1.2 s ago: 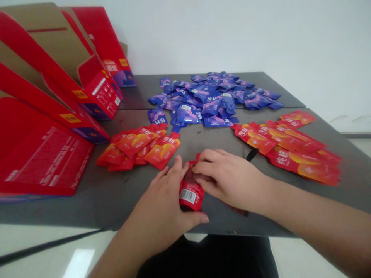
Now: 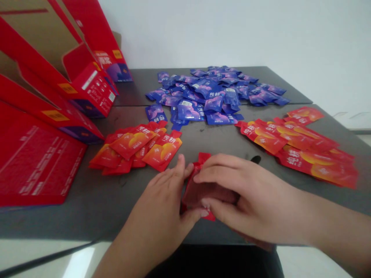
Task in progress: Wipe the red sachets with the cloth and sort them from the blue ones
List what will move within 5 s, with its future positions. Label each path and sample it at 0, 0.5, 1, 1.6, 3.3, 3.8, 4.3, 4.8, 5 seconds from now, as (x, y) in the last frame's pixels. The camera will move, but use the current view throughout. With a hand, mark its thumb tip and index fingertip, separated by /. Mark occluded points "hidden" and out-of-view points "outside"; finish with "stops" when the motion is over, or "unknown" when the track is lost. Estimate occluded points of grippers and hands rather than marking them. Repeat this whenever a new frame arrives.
brown cloth: (217, 197) (231, 174) (232, 164) (233, 165) hidden (238, 170) (227, 220) (222, 187) (225, 184)
red sachet: (198, 189) (201, 189) (197, 185) (143, 141) (146, 144) stops
red sachet: (305, 116) (305, 116) (305, 116) (305, 116) (323, 82) (202, 198) (191, 185) (197, 193) (198, 191)
left hand: (200, 205)/(193, 166) (200, 203)/(199, 165) (191, 228)/(203, 193) (136, 139)/(135, 130) (291, 99)/(300, 93) (194, 179)/(201, 182) (210, 220)/(185, 163) (212, 223)/(183, 163) (205, 210)/(184, 166)
right hand: (208, 199)/(194, 191) (208, 158)/(207, 155) (212, 147)/(209, 141) (212, 149)/(209, 143) unknown

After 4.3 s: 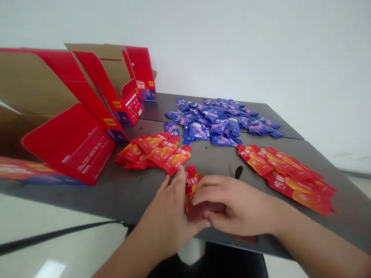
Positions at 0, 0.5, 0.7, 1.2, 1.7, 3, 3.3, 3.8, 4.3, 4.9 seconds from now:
brown cloth: (217, 213) (218, 195) (219, 190) (208, 201) (217, 185) (229, 169) (228, 176) (227, 185) (217, 205) (219, 195)
red sachet: (193, 189) (197, 197) (198, 196) (196, 194) (198, 197) (205, 200) (197, 186) (201, 199) (199, 200) (201, 190)
left hand: (205, 221)/(191, 170) (206, 224)/(189, 171) (202, 212)/(190, 173) (204, 216)/(189, 166) (200, 233)/(192, 174) (211, 228)/(215, 208) (183, 193)/(188, 190) (204, 228)/(199, 179) (203, 221)/(198, 171) (210, 208)/(195, 167)
right hand: (209, 209)/(196, 205) (199, 175)/(195, 173) (205, 173)/(197, 165) (196, 200)/(190, 197) (203, 180)/(201, 168) (224, 147)/(227, 150) (221, 153)/(225, 154) (215, 166)/(215, 153) (204, 205)/(198, 205) (208, 195)/(201, 187)

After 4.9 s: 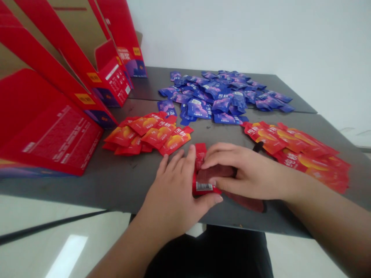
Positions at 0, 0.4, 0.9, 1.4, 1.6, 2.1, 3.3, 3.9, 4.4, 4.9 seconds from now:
brown cloth: (227, 179) (231, 180) (233, 176) (227, 178) (229, 162) (233, 158) (241, 185) (234, 170) (225, 204) (219, 177)
red sachet: (204, 174) (206, 174) (206, 173) (207, 175) (207, 172) (173, 130) hidden hidden hidden hidden
red sachet: (264, 137) (264, 137) (264, 137) (264, 137) (264, 137) (264, 137) (283, 135) (199, 174) (194, 169) (198, 178)
left hand: (216, 192)/(197, 150) (206, 186)/(199, 148) (208, 195)/(201, 155) (208, 197)/(196, 151) (220, 209)/(212, 167) (157, 125)/(165, 122) (291, 148)/(269, 123) (209, 191)/(206, 149) (201, 195)/(194, 155) (203, 194)/(187, 150)
right hand: (214, 180)/(205, 171) (211, 164)/(208, 162) (220, 177)/(205, 168) (207, 161)/(202, 160) (212, 140)/(208, 137) (218, 138)/(215, 135) (214, 153)/(217, 135) (222, 144)/(216, 141) (209, 198)/(195, 201) (196, 157)/(191, 159)

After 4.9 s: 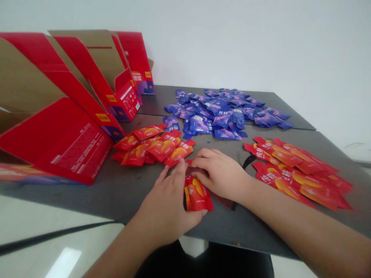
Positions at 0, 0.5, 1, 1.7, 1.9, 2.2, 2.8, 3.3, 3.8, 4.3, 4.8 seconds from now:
brown cloth: (217, 192) (219, 197) (217, 196) (226, 174) (228, 176) (222, 214) (233, 192) (223, 217) (225, 199) (233, 176) (233, 174)
red sachet: (198, 192) (197, 191) (197, 191) (200, 187) (201, 191) (202, 187) (206, 193) (202, 187) (204, 199) (211, 186) (156, 128)
left hand: (202, 208)/(188, 164) (204, 217)/(190, 162) (205, 217)/(186, 156) (183, 192)/(193, 183) (203, 204)/(198, 172) (208, 226)/(208, 168) (218, 227)/(199, 165) (205, 215)/(205, 168) (207, 221)/(200, 165) (232, 230)/(224, 182) (138, 128)/(144, 121)
right hand: (196, 171)/(192, 173) (205, 186)/(194, 175) (198, 183)/(194, 183) (222, 154)/(219, 146) (221, 159)/(225, 143) (204, 209)/(196, 205) (214, 166)/(212, 166) (212, 212)/(203, 210) (211, 192)/(214, 192) (220, 153)/(220, 153) (221, 152)/(221, 149)

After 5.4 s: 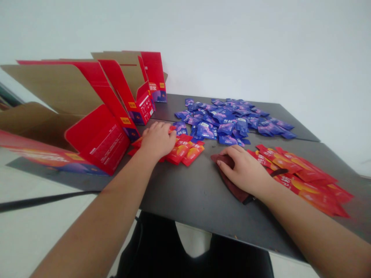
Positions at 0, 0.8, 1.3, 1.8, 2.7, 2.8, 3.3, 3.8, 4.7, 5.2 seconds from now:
brown cloth: (234, 181) (234, 187) (362, 175) (329, 160) (228, 190) (230, 187) (230, 185) (235, 194) (225, 205) (232, 177)
red sachet: (287, 184) (287, 184) (295, 203) (253, 199) (214, 182) (214, 182) (213, 183) (214, 183) (210, 180) (211, 181)
left hand: (173, 132)/(170, 129) (203, 144)/(203, 139) (298, 223)/(304, 190) (238, 222)/(256, 205) (215, 202)/(210, 163) (214, 201)/(209, 162) (214, 205)/(212, 166) (209, 204)/(207, 165) (209, 208)/(210, 167) (210, 205)/(209, 169)
right hand: (220, 161)/(221, 159) (220, 171)/(212, 166) (339, 123)/(291, 135) (321, 118)/(305, 121) (218, 182)/(213, 178) (218, 172)/(215, 169) (222, 176)/(212, 170) (217, 178)/(215, 178) (210, 200)/(207, 202) (223, 166)/(219, 159)

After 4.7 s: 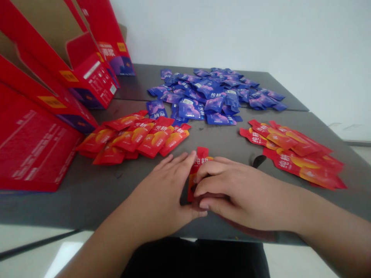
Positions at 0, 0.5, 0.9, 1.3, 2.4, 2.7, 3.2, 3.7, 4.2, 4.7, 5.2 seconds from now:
brown cloth: (223, 208) (228, 167) (227, 166) (213, 174) (215, 190) (223, 171) (238, 157) (233, 168) (234, 162) (231, 173) (239, 163)
red sachet: (201, 178) (203, 178) (202, 183) (203, 181) (200, 179) (205, 181) (205, 154) (205, 175) (210, 175) (207, 180) (212, 181)
left hand: (203, 208)/(199, 157) (203, 205)/(198, 159) (205, 202)/(198, 155) (204, 202)/(196, 155) (203, 204)/(197, 155) (203, 204)/(191, 146) (188, 181)/(197, 160) (203, 185)/(192, 141) (209, 202)/(213, 148) (209, 222)/(199, 153) (219, 222)/(212, 153)
right hand: (203, 205)/(199, 209) (215, 153)/(210, 145) (205, 187)/(197, 182) (204, 181)/(201, 175) (214, 193)/(206, 202) (209, 158)/(205, 157) (227, 137)/(219, 133) (219, 160)/(210, 144) (224, 148)/(218, 138) (223, 165)/(212, 152) (229, 148)/(221, 137)

